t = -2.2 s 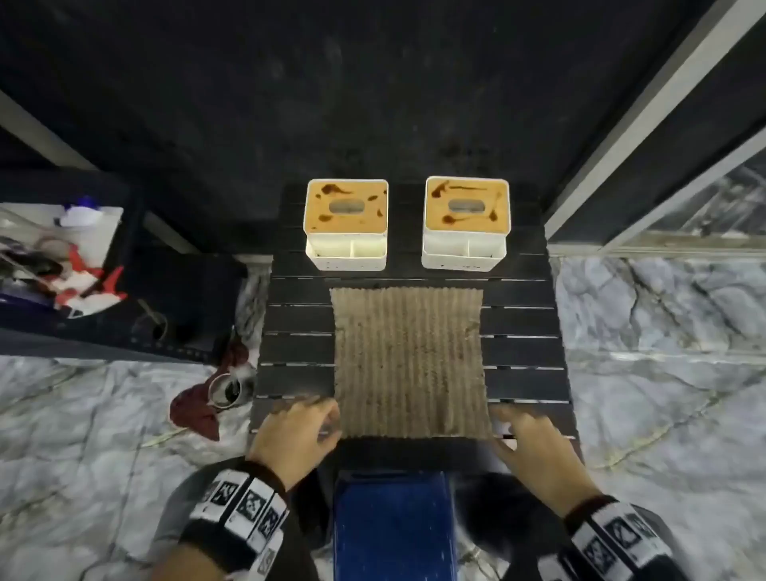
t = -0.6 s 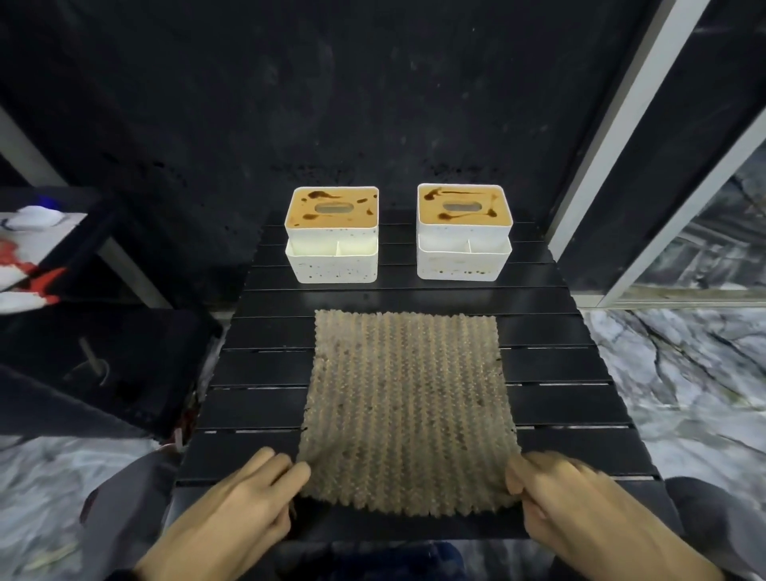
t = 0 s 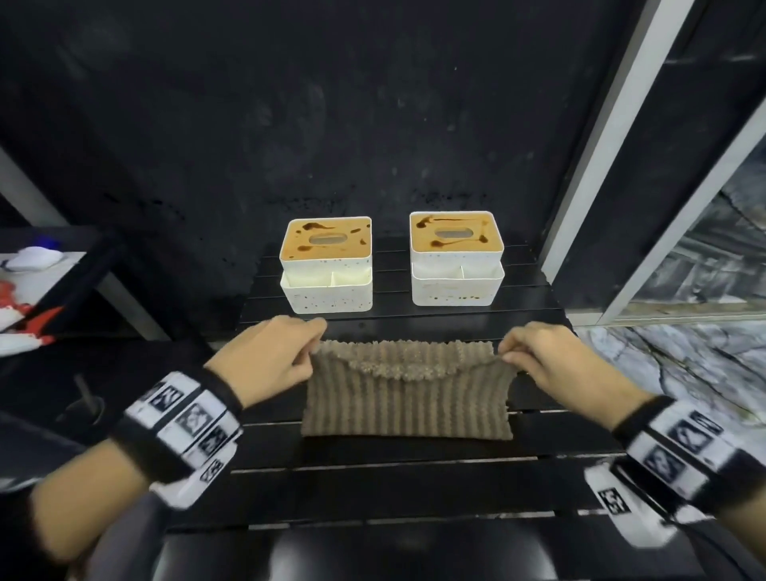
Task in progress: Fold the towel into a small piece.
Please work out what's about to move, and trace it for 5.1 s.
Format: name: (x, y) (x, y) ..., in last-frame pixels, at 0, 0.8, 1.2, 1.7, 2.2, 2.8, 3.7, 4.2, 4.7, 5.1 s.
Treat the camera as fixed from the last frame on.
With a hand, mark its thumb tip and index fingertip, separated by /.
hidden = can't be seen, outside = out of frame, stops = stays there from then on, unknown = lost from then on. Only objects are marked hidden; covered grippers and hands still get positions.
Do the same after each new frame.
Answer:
brown striped towel: (408, 392) (408, 384) (407, 381) (407, 392) (407, 385) (401, 380) (424, 376) (416, 375) (467, 381) (455, 379)
left hand: (304, 358)/(304, 353) (322, 340)/(322, 332) (333, 419)/(329, 402) (301, 452)/(306, 442) (315, 370)/(315, 368) (322, 367)/(319, 363) (322, 356)/(328, 340) (419, 339)/(432, 332) (497, 356)/(484, 350) (440, 355)/(430, 344)
right hand: (506, 358)/(503, 360) (486, 355)/(480, 335) (484, 439)/(488, 416) (510, 433)/(505, 434) (504, 376)/(500, 375) (468, 355)/(462, 348) (322, 387)/(327, 382) (439, 369)/(447, 373) (499, 391)/(512, 402) (487, 366)/(499, 350)

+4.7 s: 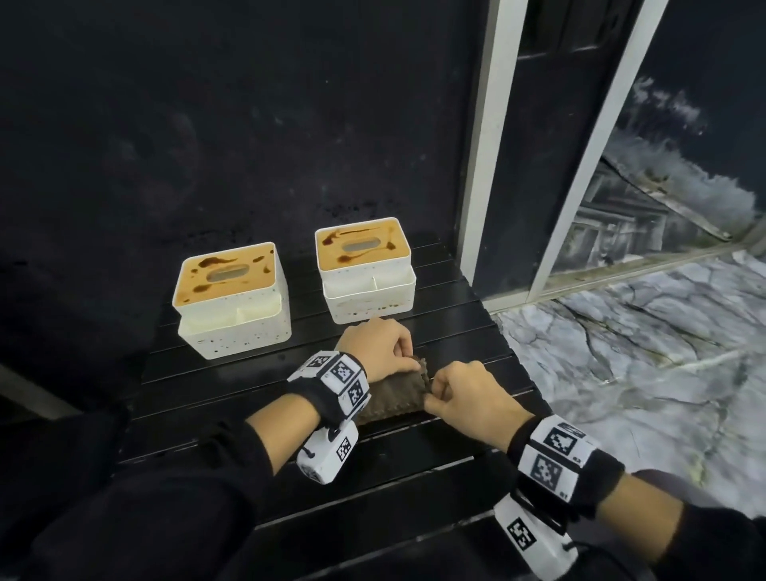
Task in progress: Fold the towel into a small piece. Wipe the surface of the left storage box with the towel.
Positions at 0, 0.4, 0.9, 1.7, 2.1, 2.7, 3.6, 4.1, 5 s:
brown striped towel: (396, 394) (384, 395) (382, 395) (416, 386) (395, 395) (395, 395) (395, 395) (395, 395) (393, 386)
white storage box with wooden lid: (232, 300) (232, 300) (232, 300) (232, 300) (232, 300) (233, 298) (258, 382) (274, 406) (277, 402)
left hand: (420, 363)/(408, 359) (363, 374)/(353, 364) (351, 389)/(329, 388) (378, 372)/(359, 362) (248, 334)/(232, 320) (214, 307)/(189, 288) (236, 393)/(202, 367) (255, 436)/(183, 369) (255, 436)/(218, 346)
right hand: (424, 399)/(438, 407) (408, 376)/(419, 356) (406, 384)/(418, 365) (444, 373)/(456, 354) (347, 334)/(353, 312) (251, 296)/(273, 271) (286, 384)/(295, 353) (363, 386)/(358, 376) (402, 403)/(380, 363)

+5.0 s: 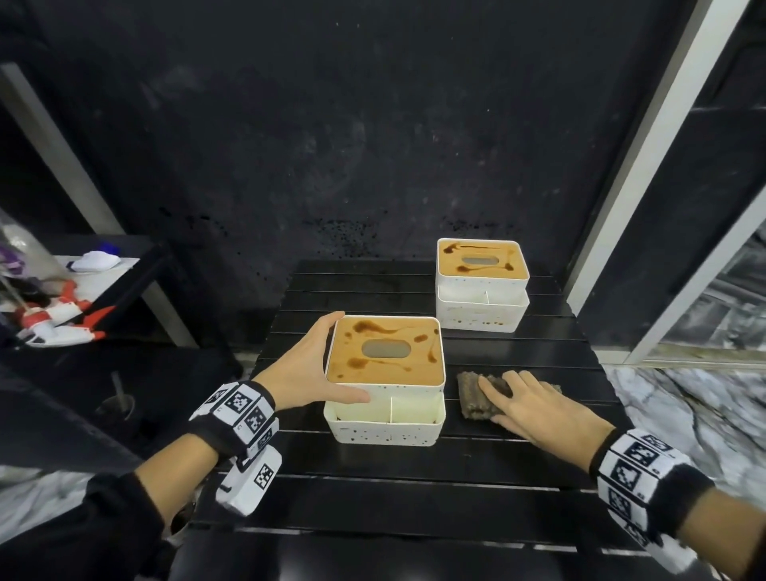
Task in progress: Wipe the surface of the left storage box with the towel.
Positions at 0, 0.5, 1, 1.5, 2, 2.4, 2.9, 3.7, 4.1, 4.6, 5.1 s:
brown striped towel: (488, 397) (490, 367) (413, 324) (417, 373) (420, 373) (419, 350) (422, 346) (423, 338) (420, 358) (374, 326) (397, 328)
right hand: (496, 415)/(481, 372) (486, 347)/(475, 342) (424, 353)/(404, 317) (418, 403)/(409, 356) (425, 401)/(412, 355) (422, 376)/(412, 335) (424, 372)/(413, 331) (421, 358)/(413, 315) (420, 380)/(406, 335) (371, 341)/(347, 311) (397, 339)/(374, 312)

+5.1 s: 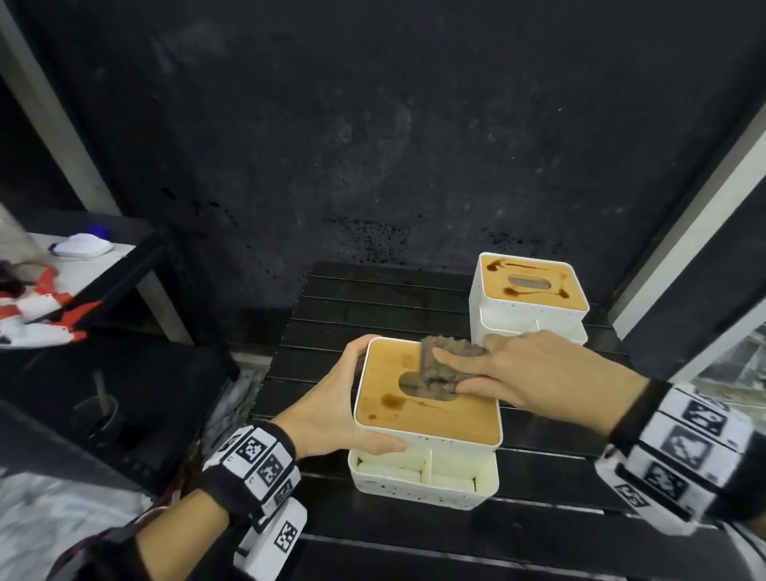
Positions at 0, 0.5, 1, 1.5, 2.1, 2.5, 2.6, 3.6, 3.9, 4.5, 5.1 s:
brown striped towel: (446, 365) (426, 363) (422, 424) (399, 412) (439, 419) (484, 429) (500, 430) (385, 418) (443, 430) (441, 429) (396, 422)
right hand: (450, 382)/(419, 343) (429, 372)/(402, 338) (434, 452)/(393, 401) (410, 436)/(386, 405) (448, 449)/(410, 401) (499, 462)/(452, 407) (520, 463)/(472, 409) (392, 451)/(368, 401) (456, 462)/(415, 412) (454, 461)/(411, 407) (403, 455)/(379, 404)

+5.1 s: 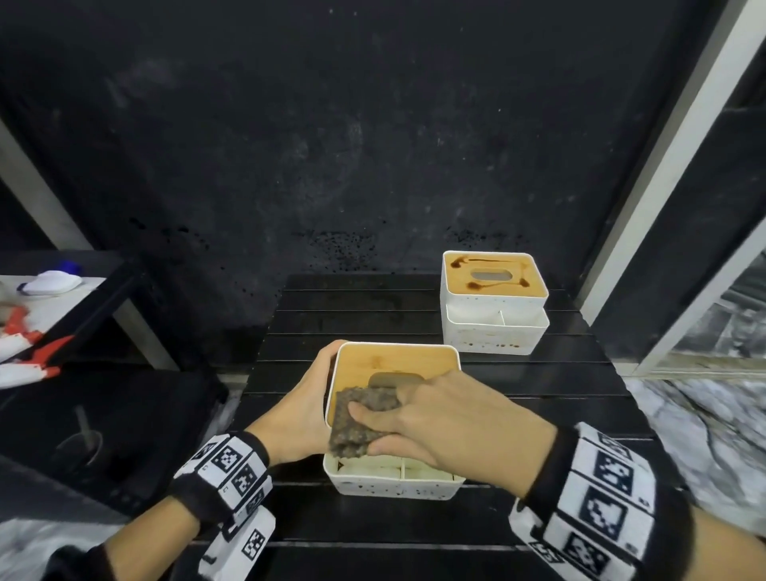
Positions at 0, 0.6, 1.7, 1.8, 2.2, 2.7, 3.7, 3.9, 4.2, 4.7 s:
brown striped towel: (360, 420) (444, 363) (546, 377) (545, 376) (473, 352) (430, 398) (450, 371) (432, 331) (462, 354) (474, 363)
white storage box with wooden lid: (394, 418) (397, 417) (398, 417) (395, 419) (419, 418) (404, 419) (411, 420) stops
left hand: (375, 446)/(361, 342) (375, 444)/(363, 343) (482, 402)/(439, 329) (477, 402)/(435, 323) (397, 331)/(403, 299) (383, 336)/(388, 306) (398, 326)/(416, 342) (400, 335)/(418, 356) (405, 333)/(418, 380) (405, 321)/(412, 384)
right hand: (366, 451)/(344, 406) (451, 383)/(426, 347) (561, 396)/(534, 368) (558, 395)/(536, 377) (493, 383)/(466, 325) (438, 429)/(425, 382) (459, 406)/(432, 349) (433, 358)/(416, 316) (468, 388)/(443, 339) (482, 401)/(459, 344)

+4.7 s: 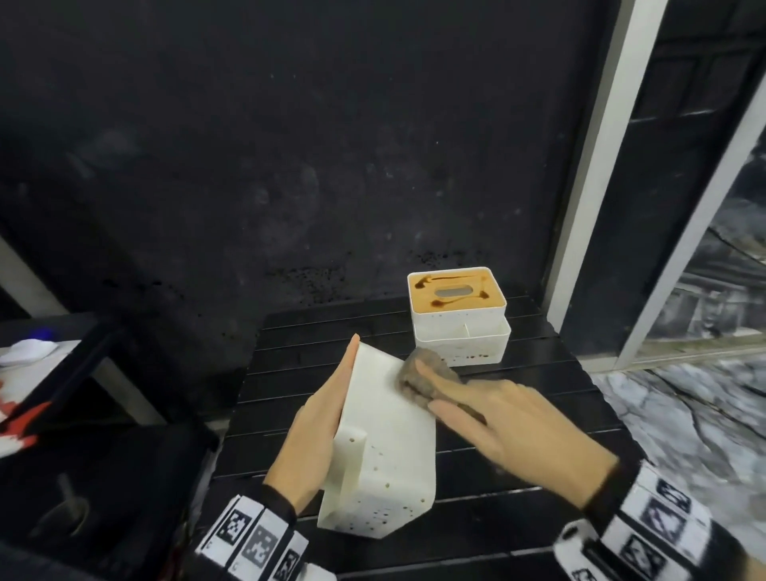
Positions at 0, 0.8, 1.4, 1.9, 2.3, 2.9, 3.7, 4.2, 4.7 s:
brown striped towel: (427, 379) (394, 445) (411, 442) (424, 422) (417, 395) (371, 434) (399, 418) (416, 466) (427, 484)
left hand: (362, 347)/(376, 406) (350, 352)/(369, 408) (345, 354)/(372, 394) (348, 356)/(358, 406) (348, 360)/(355, 378) (345, 365)/(361, 364) (349, 362)/(363, 375) (339, 363)/(366, 371) (347, 363)/(357, 359)
right hand: (437, 413)/(412, 362) (411, 484)/(385, 422) (428, 478)/(397, 419) (434, 460)/(410, 403) (424, 432)/(397, 378) (389, 474)/(350, 422) (413, 461)/(379, 409) (440, 510)/(399, 448) (454, 520)/(414, 454)

